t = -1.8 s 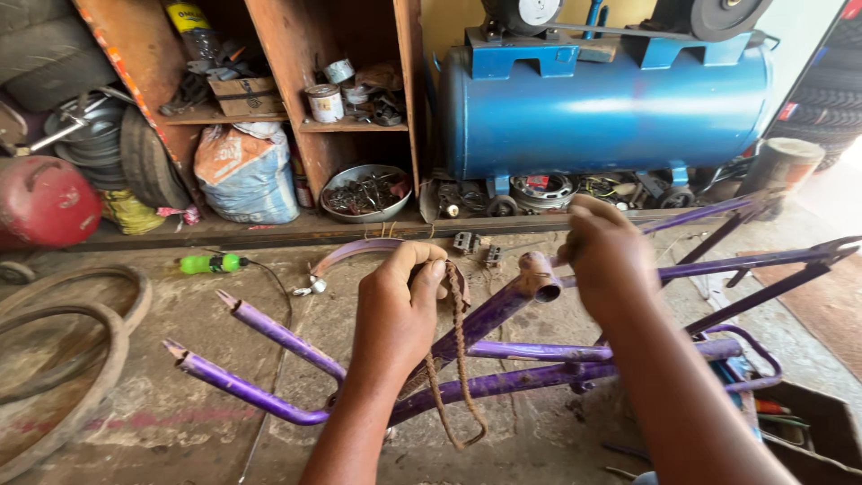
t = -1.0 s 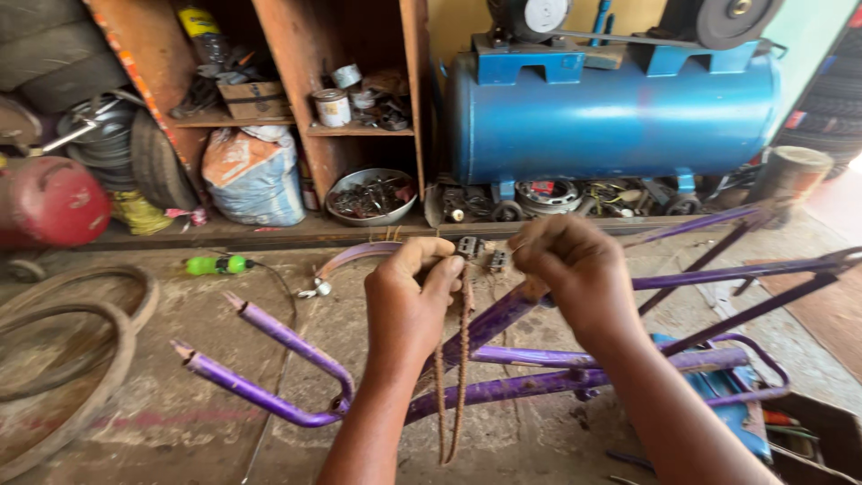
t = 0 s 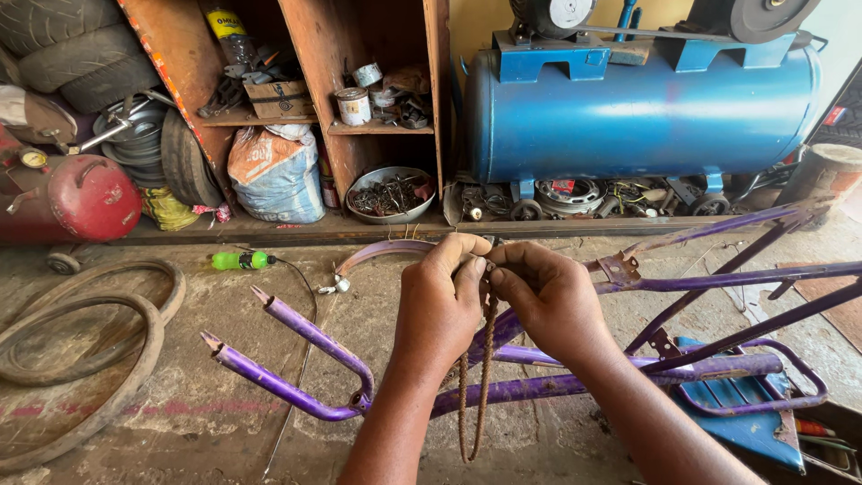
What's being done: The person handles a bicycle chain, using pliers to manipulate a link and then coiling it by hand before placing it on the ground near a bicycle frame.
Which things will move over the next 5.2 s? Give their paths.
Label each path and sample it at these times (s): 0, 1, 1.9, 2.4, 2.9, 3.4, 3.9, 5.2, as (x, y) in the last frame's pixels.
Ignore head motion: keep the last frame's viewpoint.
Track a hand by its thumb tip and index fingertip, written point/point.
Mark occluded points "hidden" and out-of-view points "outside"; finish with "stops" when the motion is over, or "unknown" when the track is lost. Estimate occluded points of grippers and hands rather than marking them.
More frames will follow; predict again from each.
rusty bicycle chain: (480, 350) (493, 352) (485, 349) (492, 348) (468, 364) (458, 379) (478, 369) (468, 375)
right hand: (495, 273)/(491, 261) (505, 267)/(496, 259) (508, 254)/(500, 259) (507, 264)/(502, 265) (568, 293)/(573, 276) (529, 265)/(531, 268) (493, 277)/(496, 271) (507, 272)/(503, 248)

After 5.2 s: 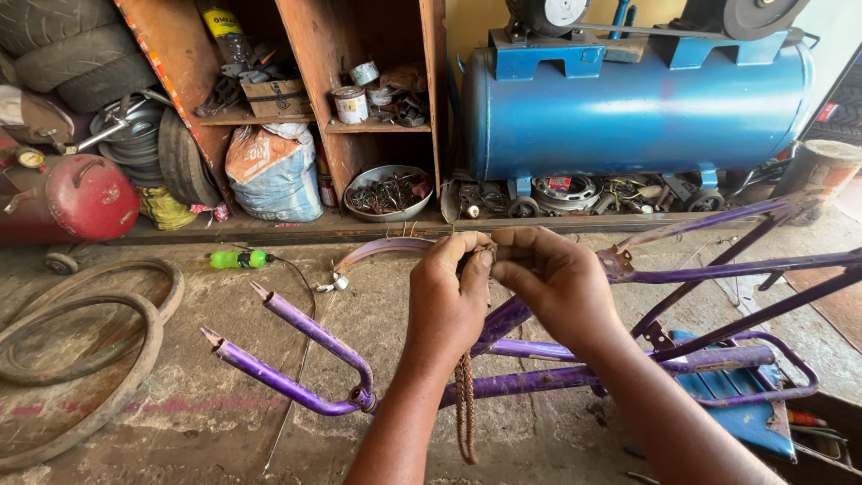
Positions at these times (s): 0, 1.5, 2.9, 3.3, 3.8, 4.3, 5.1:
rusty bicycle chain: (465, 366) (701, 258) (831, 322) (801, 439) (615, 374) (359, 391) (349, 390)
metal pliers: (642, 462) (642, 462) outside outside outside (516, 225) (469, 239)
left hand: (487, 251)/(488, 240) (694, 260)/(698, 255) (822, 316)/(827, 313) (845, 303)/(848, 296) (631, 213)/(635, 203) (399, 233)/(402, 215) (352, 256)/(356, 243)
right hand: (503, 266)/(499, 242) (815, 247)/(790, 246) outside outside (812, 322)/(791, 316) (504, 276)/(499, 231) (494, 287)/(495, 274)

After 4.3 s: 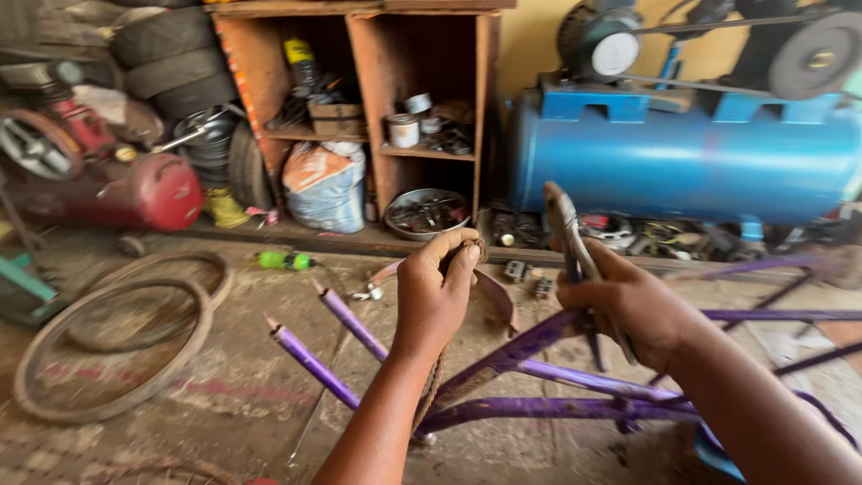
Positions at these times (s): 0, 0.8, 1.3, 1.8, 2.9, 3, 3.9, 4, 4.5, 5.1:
rusty bicycle chain: (434, 370) (417, 374) (404, 390) (417, 388) (420, 364) (415, 345) (476, 332) (479, 323) (497, 296) (482, 293)
metal pliers: (575, 249) (532, 258) (481, 287) (482, 288) (506, 356) (519, 404) outside stops
left hand: (476, 248)/(479, 234) (429, 264)/(432, 254) (423, 274)/(428, 263) (428, 275)/(435, 266) (416, 272)/(422, 262) (413, 271)/(419, 259) (440, 249)/(449, 241) (400, 239)/(405, 231) (438, 270)/(435, 255) (488, 289)/(492, 282)
right hand: (557, 292)/(554, 256) (545, 302)/(546, 293) (532, 321)/(514, 279) (547, 320)/(517, 287) (522, 382)/(522, 371) (541, 424)/(542, 418) (463, 367)/(469, 368) (480, 352)/(487, 356) (492, 245)/(486, 229) (492, 261)/(494, 251)

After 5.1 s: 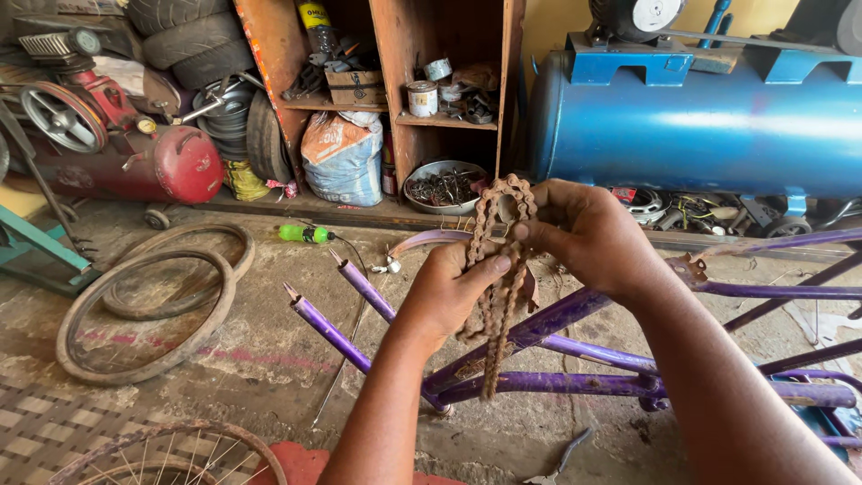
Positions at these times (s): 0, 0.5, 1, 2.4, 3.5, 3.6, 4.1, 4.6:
rusty bicycle chain: (501, 263) (516, 264) (508, 255) (486, 246) (465, 267) (455, 264) (453, 260) (457, 256)
left hand: (507, 259)/(511, 252) (535, 285)/(522, 289) (528, 263)/(537, 269) (476, 242)/(481, 222) (449, 233)/(450, 226) (428, 228)/(432, 224) (386, 213)/(434, 199) (368, 219)/(426, 201)
right hand: (514, 229)/(515, 219) (523, 213)/(514, 190) (537, 205)/(544, 167) (525, 277)/(518, 260) (476, 310)/(481, 262) (467, 307)/(486, 250) (465, 323)/(489, 221) (477, 320)/(493, 217)

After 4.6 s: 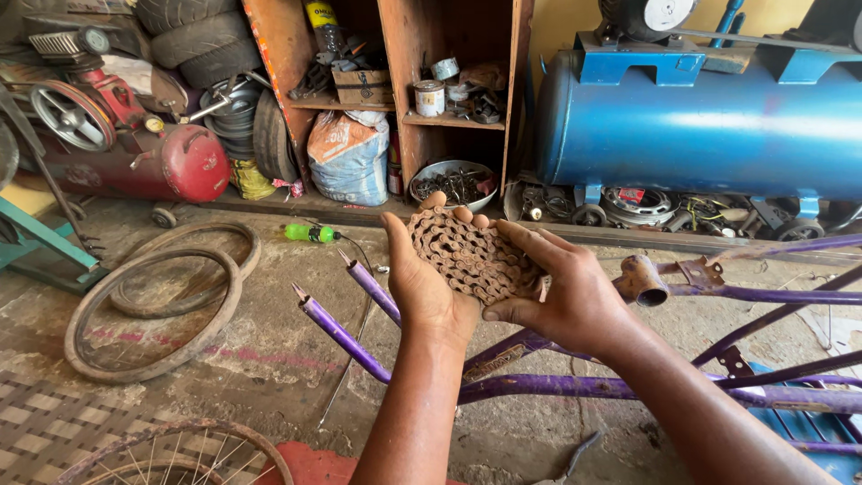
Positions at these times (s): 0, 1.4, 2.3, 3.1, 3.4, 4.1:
rusty bicycle chain: (471, 256) (454, 293) (313, 302) (394, 282) (405, 278) (413, 297)
purple bicycle frame: (589, 364) (589, 364) (595, 354) (575, 276) (567, 274) (576, 276)
left hand: (381, 218)/(440, 200) (403, 233)/(418, 237) (284, 267)/(302, 276) (385, 250)/(387, 254) (397, 247)/(400, 253) (396, 269)/(413, 274)
right hand: (491, 321)/(508, 216) (457, 331)/(461, 305) (612, 274)/(622, 271) (602, 212)/(603, 214) (589, 214)/(589, 216) (488, 286)/(494, 270)

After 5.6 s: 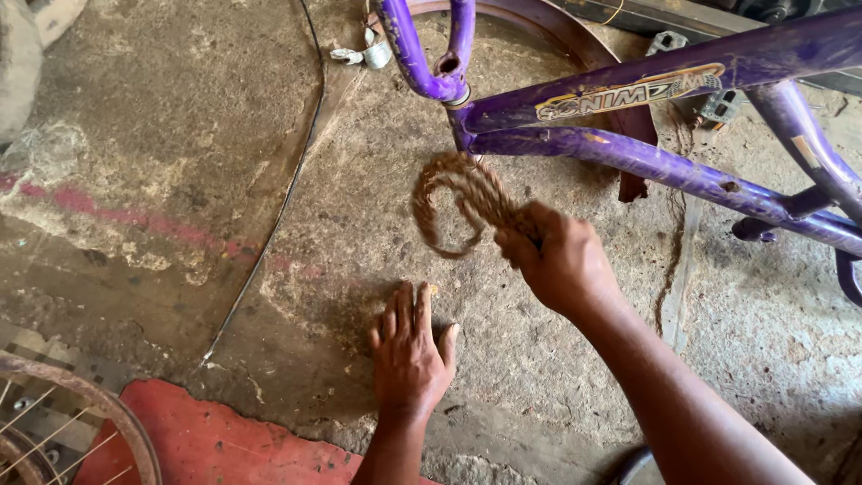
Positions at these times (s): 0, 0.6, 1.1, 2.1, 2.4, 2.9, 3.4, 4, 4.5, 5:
rusty bicycle chain: (471, 202) (459, 264) (600, 208) (694, 183) (487, 249) (541, 296) (480, 263) (538, 226) (614, 233) (524, 220)
left hand: (453, 323)/(419, 282) (452, 325)/(425, 288) (456, 363)/(413, 291) (451, 381)/(408, 287) stops
right hand: (508, 237)/(520, 237) (485, 310)/(502, 295) (660, 235)/(631, 217) (643, 261)/(642, 254) (508, 298)/(503, 292) (560, 250)/(564, 244) (493, 320)/(525, 277) (598, 249)/(583, 227) (535, 320)/(543, 320) (580, 259)/(547, 250)

